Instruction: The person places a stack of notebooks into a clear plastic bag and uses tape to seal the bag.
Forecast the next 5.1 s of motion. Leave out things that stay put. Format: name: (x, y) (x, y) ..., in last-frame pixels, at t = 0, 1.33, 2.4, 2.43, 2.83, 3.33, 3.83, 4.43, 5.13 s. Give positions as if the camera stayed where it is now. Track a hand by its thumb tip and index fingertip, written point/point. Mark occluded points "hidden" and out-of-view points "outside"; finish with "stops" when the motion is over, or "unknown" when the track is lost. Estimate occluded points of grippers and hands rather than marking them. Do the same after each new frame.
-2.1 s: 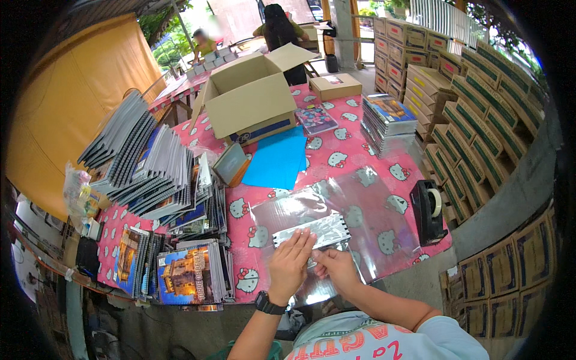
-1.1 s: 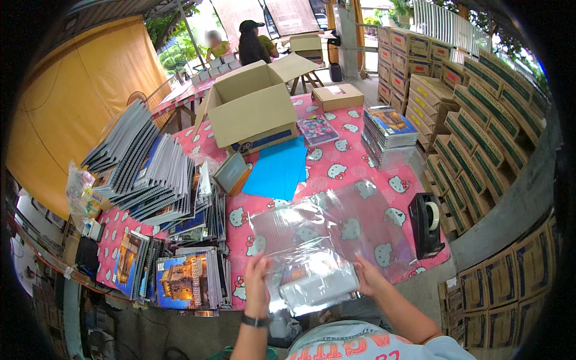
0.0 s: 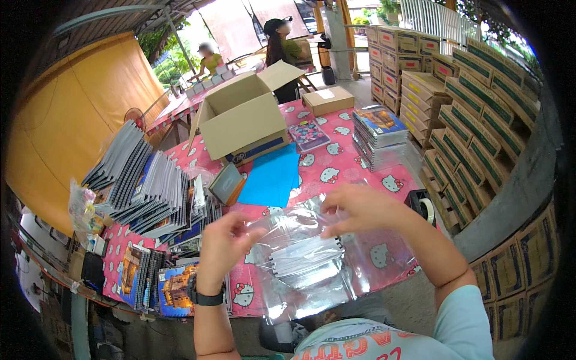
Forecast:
left hand: (257, 233)/(251, 229) (262, 237)/(258, 218) (272, 228)/(273, 207) (276, 230)/(278, 210) (262, 295)/(261, 270) (299, 312)/(296, 271) (304, 309)/(310, 265) unknown
right hand: (328, 228)/(333, 214) (332, 283)/(315, 269) (336, 286)/(304, 271) (336, 286)/(305, 271) (338, 287)/(305, 273) (342, 288)/(306, 274) (340, 280)/(315, 255) (436, 233)/(436, 236) (328, 241)/(336, 246)

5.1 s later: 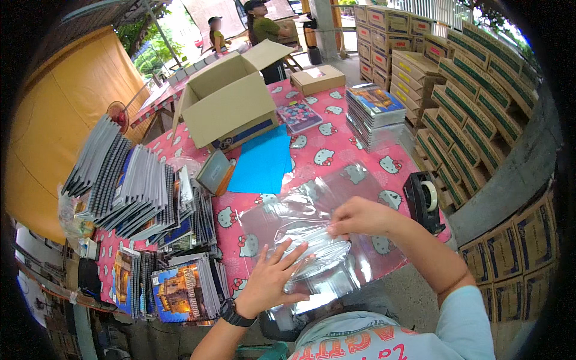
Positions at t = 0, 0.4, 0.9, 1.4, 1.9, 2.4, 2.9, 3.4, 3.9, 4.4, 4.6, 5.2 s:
left hand: (307, 301)/(314, 256) (309, 294)/(312, 254) (290, 249)/(283, 230) (302, 246)/(297, 236) (302, 259)/(301, 253) (303, 247)/(297, 233) (298, 229)/(294, 228) (317, 283)/(316, 278) (315, 277)/(286, 265) (313, 277)/(286, 269) stops
right hand: (333, 232)/(341, 237) (339, 245)/(353, 223) (328, 219)/(321, 201) (324, 259)/(310, 226) (315, 257)/(317, 249) (319, 246)/(319, 238) (306, 233)/(308, 223) (326, 279)/(328, 273) (329, 264)/(332, 257) (440, 217)/(439, 222) (444, 225)/(444, 227) (323, 279)/(325, 266)

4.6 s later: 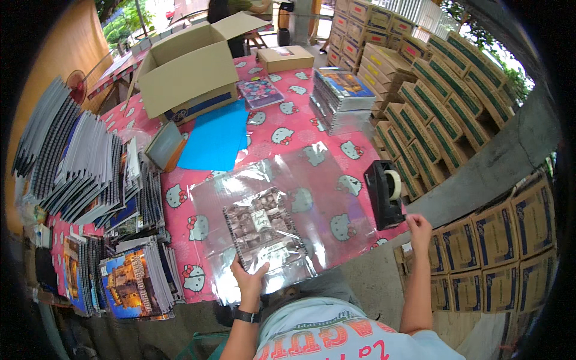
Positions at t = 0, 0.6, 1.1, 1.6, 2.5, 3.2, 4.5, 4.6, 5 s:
plastic-wrapped stack of spiral notebooks: (265, 231) (267, 227) (269, 228) (326, 107) (349, 76) stops
stack of spiral notebooks: (131, 283) (131, 283) (131, 283) (131, 283) (131, 283) (151, 282) (278, 216) (280, 218) (266, 216)
left hand: (268, 263)/(239, 254) (272, 263)/(243, 253) (262, 250)/(251, 245) (287, 106)/(288, 100) (231, 207)/(233, 182) (193, 306)/(162, 296) (269, 219)/(262, 219) (268, 219)/(265, 220) (255, 217)/(253, 223)
right hand: (407, 217)/(407, 219) (281, 266)/(282, 251) (278, 234)/(294, 195) (370, 114)/(361, 105) (294, 150)/(290, 144) (168, 263)/(175, 256) (289, 212)/(294, 200) (288, 212)/(294, 205) (294, 193)/(298, 194)

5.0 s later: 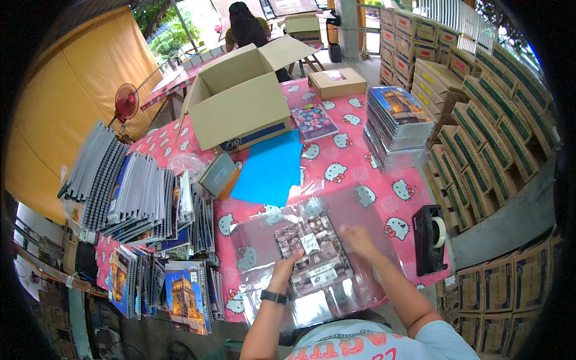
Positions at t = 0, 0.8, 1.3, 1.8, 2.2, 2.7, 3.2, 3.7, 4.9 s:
clear plastic bag: (320, 256) (323, 252) (310, 263) (304, 264) (302, 264) (306, 261) (317, 262) (315, 260) (319, 257)
left hand: (300, 254)/(298, 257) (293, 248)/(283, 251) (323, 228)/(299, 206) (316, 270)/(276, 251) (305, 274)/(277, 253) (283, 261)/(288, 257) (291, 264)/(290, 257) (268, 265)/(260, 258) (294, 235)/(289, 222)
right hand: (341, 232)/(345, 231) (371, 223)/(377, 220) (318, 266)/(317, 264) (317, 301)/(315, 290) (324, 262)/(335, 243) (321, 267)/(339, 241) (335, 259)/(342, 234) (325, 266)/(324, 243) (311, 253)/(317, 254)

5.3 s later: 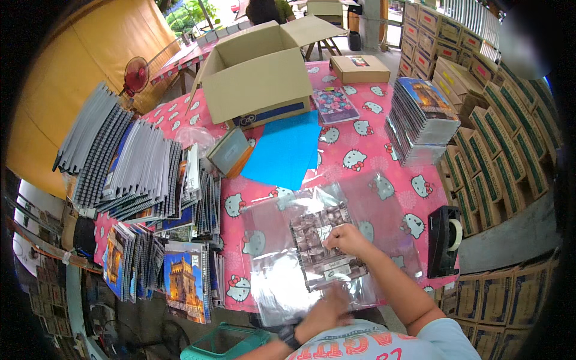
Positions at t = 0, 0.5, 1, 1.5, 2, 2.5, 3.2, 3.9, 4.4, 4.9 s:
left hand: (341, 302)/(339, 286) (310, 257)/(304, 233) (325, 259)/(325, 234) (330, 253)/(328, 226) (328, 252)/(328, 225) (332, 252)/(330, 224) (305, 234)/(285, 221) (307, 224)/(297, 213) (308, 220)/(307, 218) (311, 215)/(308, 216)
right hand: (327, 242)/(330, 244) (340, 264)/(328, 246) (330, 267)/(326, 219) (406, 267)/(409, 252) (455, 264)/(461, 258) (386, 265)/(393, 259) (369, 247)/(373, 232) (344, 209)/(344, 202) (339, 212)/(339, 211) (330, 201)/(334, 200)

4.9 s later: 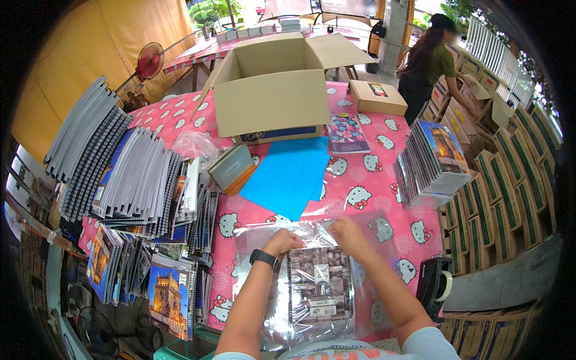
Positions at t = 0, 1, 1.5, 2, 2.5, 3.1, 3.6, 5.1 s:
stack of spiral notebooks: (320, 283) (318, 286) (317, 285) (319, 277) (316, 282) (321, 282) (323, 276) (320, 301)
clear plastic bag: (320, 283) (316, 286) (316, 289) (317, 288) (315, 292) (319, 288) (322, 284) (317, 312)
left hand: (303, 246)/(300, 246) (302, 253)/(293, 249) (312, 265)/(311, 249) (307, 261)/(309, 250) (306, 261)/(308, 252) (313, 260)/(314, 250) (297, 261)/(288, 253) (290, 299)/(286, 286)
right hand: (325, 237)/(329, 235) (313, 253)/(313, 249) (390, 293)/(390, 285) (437, 304)/(436, 306) (408, 323)/(407, 326) (319, 249)/(337, 243) (350, 293)/(350, 289) (374, 282)/(371, 256)

